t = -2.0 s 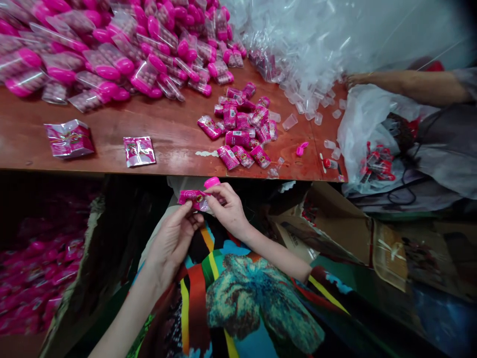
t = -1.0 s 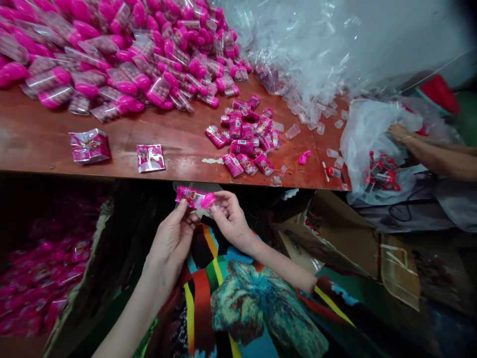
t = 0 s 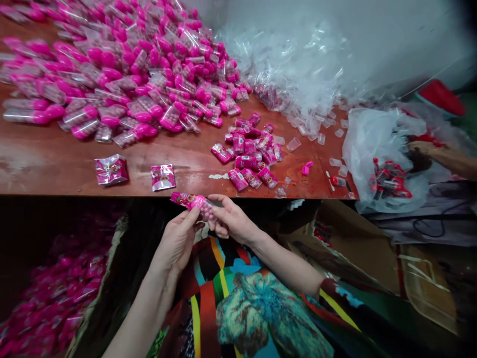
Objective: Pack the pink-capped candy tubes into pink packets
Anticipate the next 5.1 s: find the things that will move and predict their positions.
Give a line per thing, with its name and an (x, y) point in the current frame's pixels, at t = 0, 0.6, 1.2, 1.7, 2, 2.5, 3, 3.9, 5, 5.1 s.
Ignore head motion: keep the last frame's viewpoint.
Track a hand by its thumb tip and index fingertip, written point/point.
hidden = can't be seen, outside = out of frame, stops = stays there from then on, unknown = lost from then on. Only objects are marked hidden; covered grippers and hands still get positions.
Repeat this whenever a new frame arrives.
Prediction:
pink printed packet: (184, 200) (196, 193) (191, 191) (217, 165) (211, 147) hidden hidden hidden hidden hidden
pink-capped candy tube: (204, 208) (204, 198) hidden hidden hidden hidden hidden hidden hidden hidden
pink printed packet: (163, 177) (163, 177) (163, 177) (163, 177) (158, 177) (160, 178) (158, 168) (179, 176) (181, 181) (182, 182)
pink-capped candy tube: hidden hidden hidden hidden hidden (174, 106) (187, 145) (199, 167) (196, 179) (196, 181)
left hand: (202, 207)/(206, 210) (209, 200)/(209, 213) (194, 193)/(185, 184) (175, 190)/(171, 178) (164, 182)/(164, 166) (161, 184)/(171, 175) (160, 168)/(159, 164) (188, 174)/(188, 179) (177, 174)/(178, 181) (178, 174)/(180, 182)
right hand: (212, 210)/(209, 202) (208, 196)/(207, 190) (202, 193)/(198, 198) (220, 171)/(221, 171) (211, 155)/(208, 143) (175, 110)/(172, 101) (193, 141)/(193, 140) (186, 172)/(193, 158) (193, 178)/(193, 171) (191, 180)/(192, 172)

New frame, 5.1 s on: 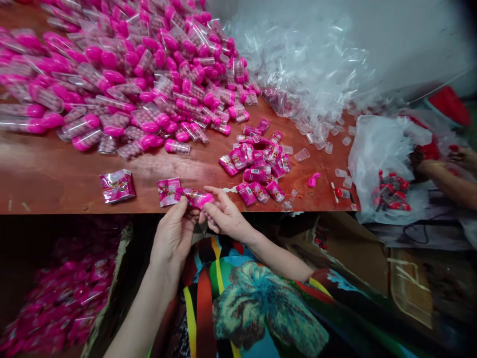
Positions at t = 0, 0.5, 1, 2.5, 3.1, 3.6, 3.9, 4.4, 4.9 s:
pink printed packet: (192, 198) (184, 206) (182, 201) (193, 210) (189, 207) (193, 206) (196, 206) (198, 203) (191, 201)
pink-capped candy tube: (208, 202) (206, 208) (202, 215) hidden (217, 210) (215, 212) (214, 214) (215, 215) (206, 211)
left hand: (190, 196)/(191, 201) (206, 208)/(208, 210) (194, 198)/(201, 209) (197, 207)/(201, 212) (194, 204)/(195, 207) (196, 204)/(201, 211) (198, 205)/(204, 211) (210, 211)/(213, 212) (205, 205)/(206, 210)
right hand: (204, 203)/(203, 190) (200, 215)/(200, 204) (197, 217)/(194, 194) (215, 222)/(200, 208) (216, 211)/(214, 195) (212, 211)/(210, 200) (209, 215)/(208, 200) (207, 227)/(209, 197) (207, 224)/(205, 200)

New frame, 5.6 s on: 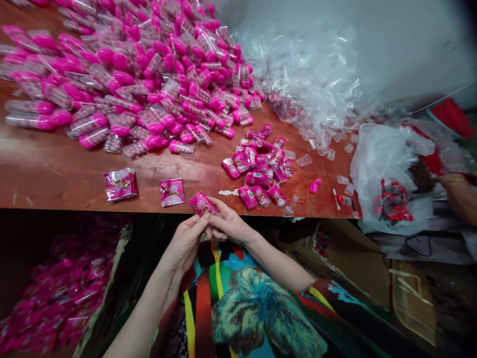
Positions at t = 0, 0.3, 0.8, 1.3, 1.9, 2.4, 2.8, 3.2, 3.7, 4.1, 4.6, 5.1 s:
pink printed packet: (202, 205) (204, 203) (205, 206) (232, 177) hidden hidden hidden hidden hidden hidden hidden hidden
pink printed packet: (172, 192) (172, 192) (172, 192) (172, 192) (172, 192) (171, 191) (191, 192) (197, 200) (203, 203) (193, 198) (192, 199) (188, 200)
pink-capped candy tube: (182, 148) (182, 148) (182, 148) (182, 148) (179, 148) (207, 170) (211, 182) (216, 195) (221, 193) (219, 197) (208, 204) (210, 210)
left hand: (212, 214)/(209, 234) (212, 211)/(208, 212) (210, 209)/(198, 193) (241, 187)/(231, 162) (173, 203)/(174, 188) (172, 204)/(178, 193) (194, 203)/(185, 188) (203, 202)/(198, 205) (209, 202)/(206, 205) (192, 196)/(187, 202) (197, 199)/(199, 203) (207, 206)/(210, 209)
right hand: (208, 219)/(202, 199) (209, 216)/(202, 203) (212, 221)/(202, 203) (238, 188)/(226, 189) (179, 150)/(177, 143) (196, 171)/(197, 165) (197, 187)/(204, 180) (201, 202)/(206, 185) (205, 198)/(207, 188) (217, 201)/(213, 184) (205, 213)/(209, 193) (204, 220)/(203, 197)

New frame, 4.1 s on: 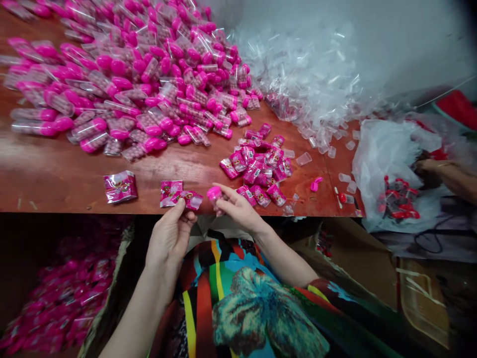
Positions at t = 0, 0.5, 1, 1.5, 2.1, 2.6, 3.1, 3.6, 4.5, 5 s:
pink-capped candy tube: (216, 198) (206, 205) (207, 211) (205, 211) (207, 215) (208, 217) (207, 216) (205, 220) (201, 210) hidden
left hand: (188, 198)/(185, 203) (194, 200)/(196, 204) (203, 207)/(207, 210) (202, 208)/(204, 208) (201, 210)/(205, 210) (202, 213)/(203, 208) (202, 211)/(204, 210) (200, 211)/(204, 211) (203, 208)/(208, 210) (208, 210)/(210, 220)
right hand: (214, 202)/(211, 185) (202, 214)/(207, 194) (201, 221)/(200, 198) (199, 221)/(199, 199) (200, 229)/(204, 207) (198, 232)/(202, 208) (198, 234)/(204, 206) (204, 227)/(204, 201) (200, 220)/(202, 197) (206, 216)/(206, 203)

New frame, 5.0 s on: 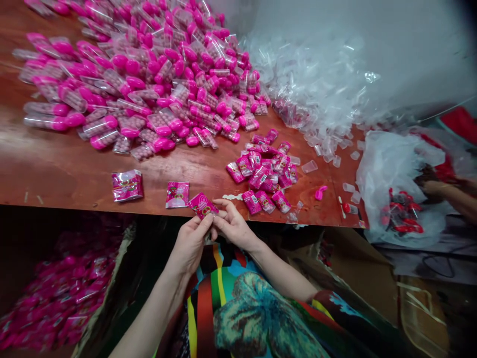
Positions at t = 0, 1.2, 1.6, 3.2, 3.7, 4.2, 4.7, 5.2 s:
pink printed packet: (203, 206) (217, 200) (241, 180) hidden hidden hidden hidden hidden
pink printed packet: (177, 195) (177, 195) (177, 195) (199, 191) (198, 180) (195, 164) (190, 164) (195, 177)
pink-capped candy tube: hidden hidden hidden hidden hidden hidden (221, 151) (220, 185)
left hand: (216, 213)/(217, 223) (227, 197)/(213, 186) (251, 182)/(240, 169) (206, 197)/(204, 199) (208, 179)/(204, 189) (202, 165)/(197, 171) (198, 165)/(189, 172) (201, 179)/(195, 183)
right hand: (214, 219)/(213, 205) (229, 210)/(228, 206) (248, 194)/(247, 194) (206, 188)/(192, 177) (202, 174)/(189, 169) (204, 136)/(208, 130) (211, 160)/(217, 143) (215, 191)/(215, 177)

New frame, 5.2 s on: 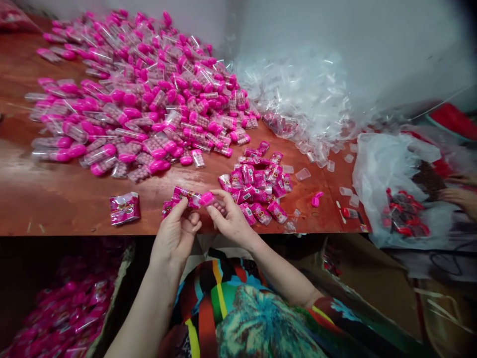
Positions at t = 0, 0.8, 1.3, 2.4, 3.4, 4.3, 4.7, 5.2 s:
pink printed packet: (187, 197) (194, 202) (197, 201) (204, 214) stops
pink-capped candy tube: (212, 202) (213, 210) (215, 211) (227, 236) (221, 245) (229, 236) (227, 221) (221, 228)
left hand: (193, 198)/(188, 202) (200, 204)/(199, 212) (202, 205)/(200, 216) (207, 213)/(206, 220) (206, 217)/(204, 223) (209, 219)/(207, 226) (211, 219)/(210, 231) (217, 223)/(220, 227)
right hand: (207, 208)/(207, 195) (216, 210)/(214, 199) (212, 219)/(214, 201) (234, 238)/(220, 233) (228, 249)/(217, 241) (229, 239)/(224, 228) (226, 225)/(227, 213) (219, 230)/(222, 215)

